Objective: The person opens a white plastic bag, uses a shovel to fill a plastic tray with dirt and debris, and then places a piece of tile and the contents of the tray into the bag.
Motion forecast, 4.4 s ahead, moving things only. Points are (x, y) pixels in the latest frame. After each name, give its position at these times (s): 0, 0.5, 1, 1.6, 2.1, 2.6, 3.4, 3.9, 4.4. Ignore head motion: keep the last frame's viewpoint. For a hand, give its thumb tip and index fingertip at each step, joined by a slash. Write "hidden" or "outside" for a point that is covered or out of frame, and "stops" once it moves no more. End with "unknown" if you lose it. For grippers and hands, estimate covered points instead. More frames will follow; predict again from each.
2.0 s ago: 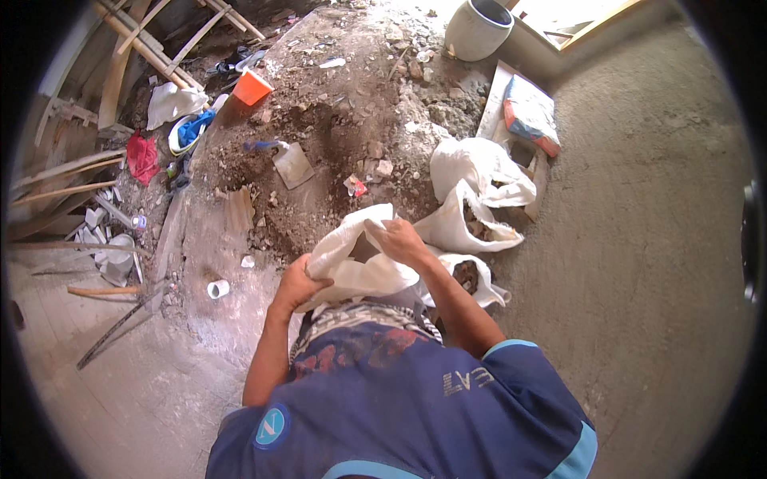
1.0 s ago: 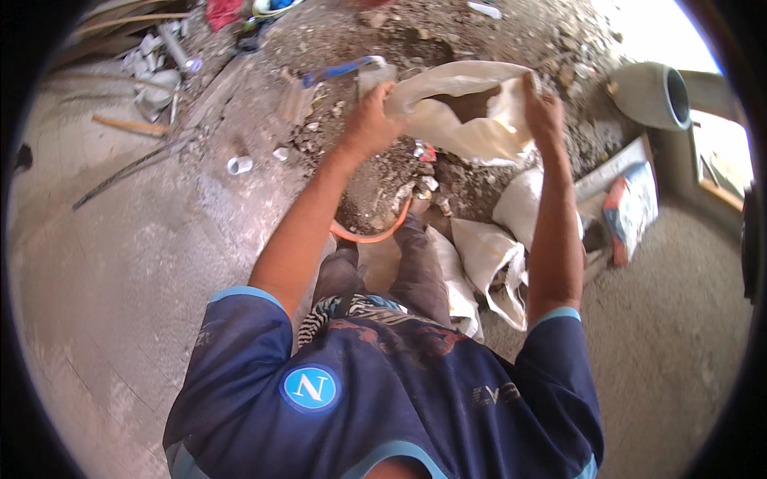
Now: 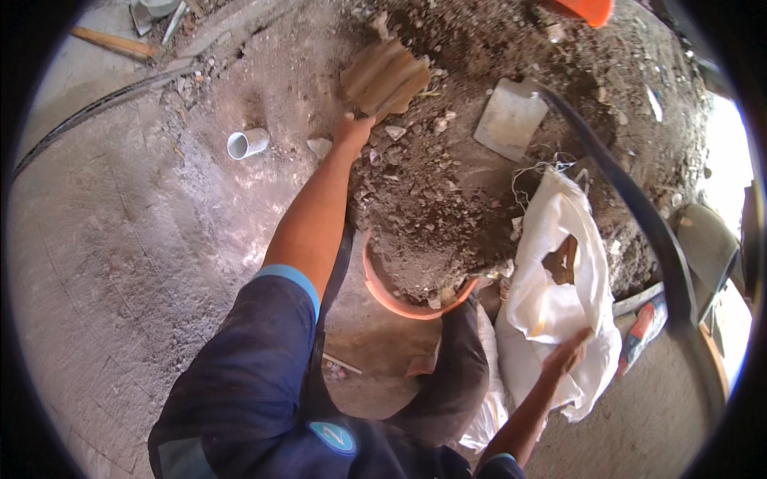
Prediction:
white woven sack: (561, 281) (548, 254) (572, 261) (572, 213) stops
brown corrugated tile piece: (386, 79) (388, 79) (359, 148) (463, 391) (525, 383) (514, 376) (503, 381) (523, 361) (533, 398)
left hand: (373, 121)/(349, 117) (360, 87)/(354, 96) (314, 172)/(310, 156) (374, 333)/(388, 314) (457, 352)/(460, 312) (452, 365)/(456, 321) (450, 354)/(461, 317) (507, 344)/(497, 311) (508, 353)/(508, 332)
right hand: (590, 326)/(579, 325) (585, 335)/(578, 334) (630, 326)/(619, 324) (570, 322)/(579, 307) (530, 369)/(535, 343) (497, 366)/(495, 349) (525, 354)/(520, 324) (461, 364)/(498, 332) (503, 390)/(507, 346)

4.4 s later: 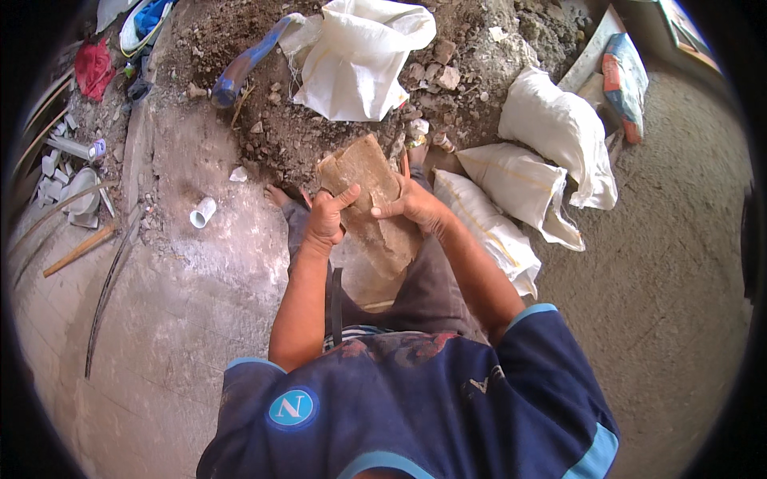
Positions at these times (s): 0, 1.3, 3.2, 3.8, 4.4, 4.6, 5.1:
white woven sack: (357, 57) (382, 65) (369, 81) (363, 90) (373, 95) (370, 109) (372, 118)
brown corrugated tile piece: (372, 201) (487, 117) (353, 95) (345, 112) (348, 113) (358, 117) (357, 133)
left hand: (356, 186)/(360, 174) (342, 93)/(339, 79) (295, 99)/(316, 90) (280, 108)/(295, 106) (309, 123)/(320, 117) (332, 146)/(324, 139) (336, 111)/(334, 97)
right hand: (373, 214)/(368, 183) (484, 129)/(488, 120) (373, 102)/(370, 90) (371, 119)/(363, 108) (369, 118)/(364, 111) (373, 117)/(367, 110) (367, 136)/(362, 130)

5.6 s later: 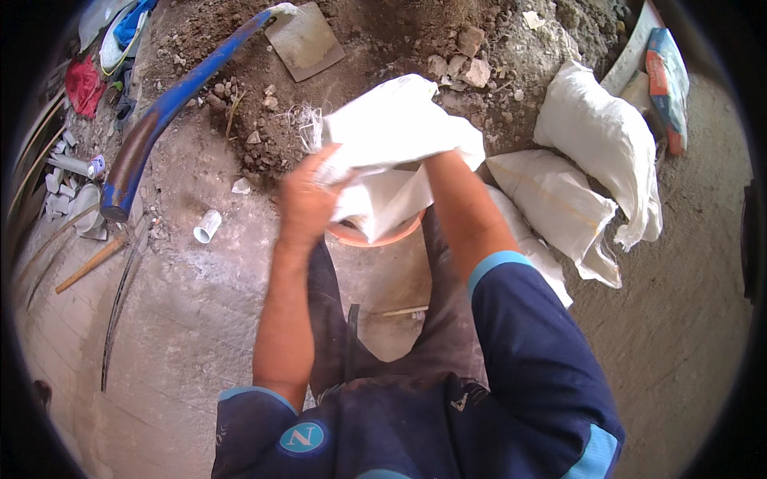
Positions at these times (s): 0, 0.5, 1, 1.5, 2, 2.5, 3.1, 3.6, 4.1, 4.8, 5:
white woven sack: (393, 146) (385, 115) (396, 114) (387, 148) (356, 134) (313, 100) (340, 92) (348, 106) (336, 94) stops
brown corrugated tile piece: (374, 132) (384, 119) (386, 96) (375, 144) (357, 129) (318, 84) hidden hidden (332, 91) (339, 98) (339, 98)
left hand: (358, 179)/(351, 157) (368, 138)/(351, 124) (366, 142)/(365, 134) (342, 174)/(358, 158) (297, 152)/(314, 144) (239, 184)/(259, 167) (325, 146)/(298, 126) (288, 138)/(299, 128) (301, 147)/(279, 132) (286, 145)/(275, 143) (264, 143)/(260, 140)
right hand: (400, 117)/(397, 104) (406, 114)/(405, 99) (380, 133)/(377, 120) (359, 130)/(362, 122) (406, 131)/(427, 103) (340, 26)/(348, 24) (372, 64)/(384, 70) (393, 106)/(391, 105) (342, 72)/(373, 74) (352, 134)/(352, 124) (342, 148)/(340, 117)

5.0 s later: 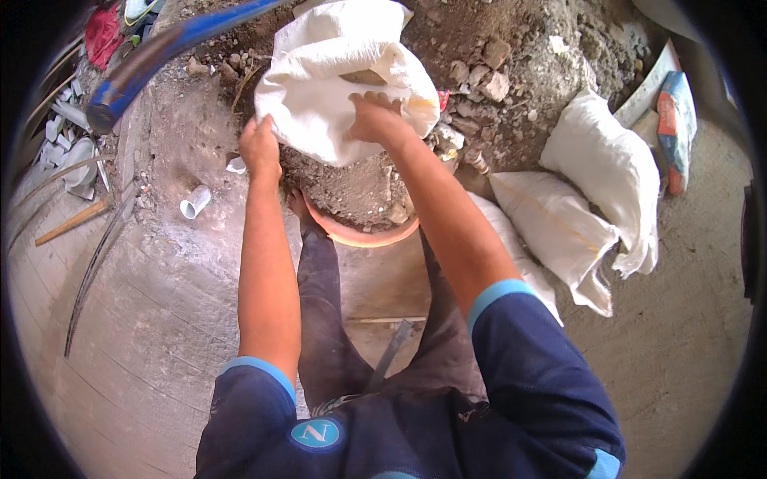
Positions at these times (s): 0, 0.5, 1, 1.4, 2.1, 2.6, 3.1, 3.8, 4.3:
white woven sack: (345, 81) (356, 85) (343, 83) (342, 84) (350, 115) stops
left hand: (272, 116)/(267, 114) (337, 111)/(340, 100) (336, 103)/(333, 77) (352, 83)/(342, 73) (324, 163)/(324, 154) (285, 182)/(287, 188) (290, 184)/(294, 192) (291, 166)/(306, 169) (303, 195)/(303, 196)
right hand: (351, 136)/(355, 104) (352, 134)/(353, 97) (372, 124)/(369, 107) (357, 130)/(354, 111) (415, 129)/(410, 138) (437, 166)/(434, 173) (441, 161)/(443, 169) (440, 160)/(427, 172) (432, 177)/(420, 192)

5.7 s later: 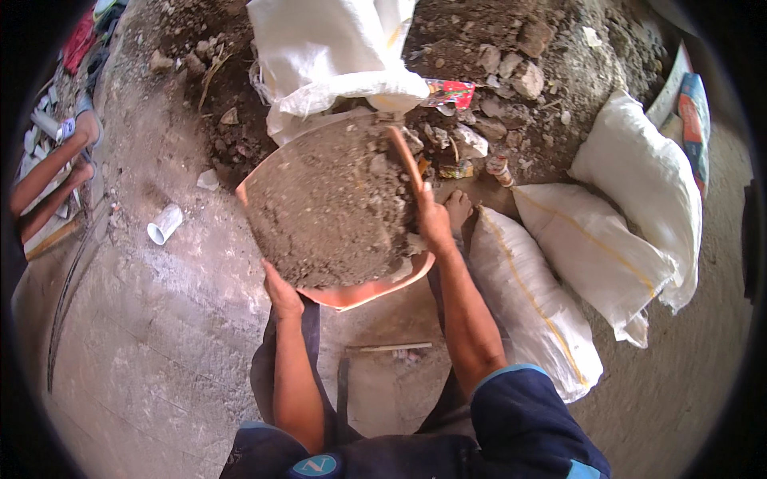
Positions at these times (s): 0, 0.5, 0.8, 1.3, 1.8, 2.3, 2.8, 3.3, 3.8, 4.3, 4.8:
white woven sack: (338, 62) (338, 62) (338, 62) (338, 62) (327, 76) (315, 74) (312, 72) (323, 85) (342, 94) (350, 97) (341, 97)
broken orange plastic tray: (336, 210) (385, 182) (343, 184) (336, 182) (340, 184) (348, 181) (354, 182) (353, 198) (347, 197) stops
left hand: (263, 262)/(274, 252) (298, 193)/(307, 197) (263, 187)/(280, 187) (249, 158)/(252, 157) (252, 177)/(250, 172) (332, 94)/(320, 76) (369, 95)/(361, 86) (387, 143)/(391, 140) (308, 139)/(289, 125) (257, 140)/(257, 143) (257, 158)/(258, 163)
right hand: (423, 186)/(419, 218) (475, 191)/(453, 210) (414, 178)/(409, 206) (421, 162)/(411, 194) (423, 160)/(410, 194) (415, 147)/(421, 143) (395, 109)/(390, 103) (384, 135)/(378, 130) (415, 136)/(415, 134) (429, 154)/(423, 152) (422, 151)/(412, 159)

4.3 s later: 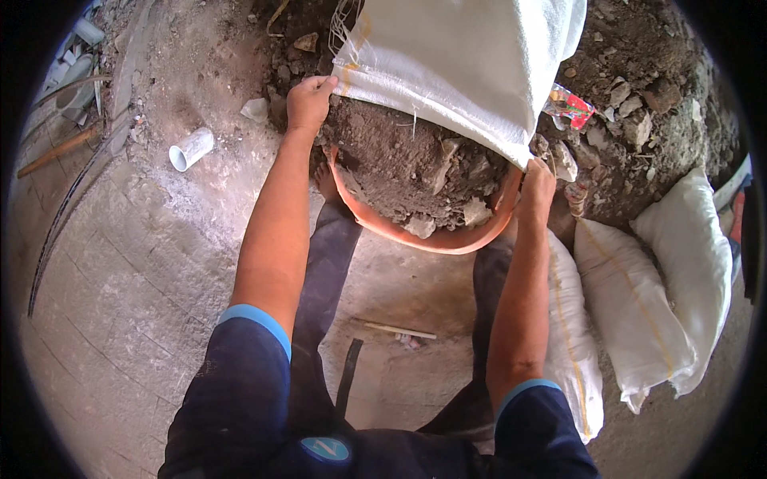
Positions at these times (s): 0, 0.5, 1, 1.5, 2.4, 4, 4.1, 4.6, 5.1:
white woven sack: (455, 66) (449, 62) (444, 75) (443, 72) (441, 74) (472, 133) (484, 137) (496, 107) (498, 117)
broken orange plastic tray: (422, 177) (427, 179) (420, 181) (420, 181) (421, 174) (424, 354) (427, 355) (435, 368) (430, 386)
left hand: (334, 78)/(331, 82) (327, 98)/(326, 105) (335, 70)/(323, 67) (325, 99)/(318, 106) (324, 86)/(338, 101) (327, 240)/(328, 247) (328, 239)/(329, 246) (314, 219)/(326, 238) (313, 214)/(328, 258)
right hand: (529, 161)/(520, 155) (528, 157)/(509, 160) (511, 149)/(541, 122) (436, 132)/(443, 124) (510, 144)/(505, 157) (545, 278)/(526, 288) (549, 278)/(528, 288) (580, 261)/(557, 270) (580, 262)/(548, 266)

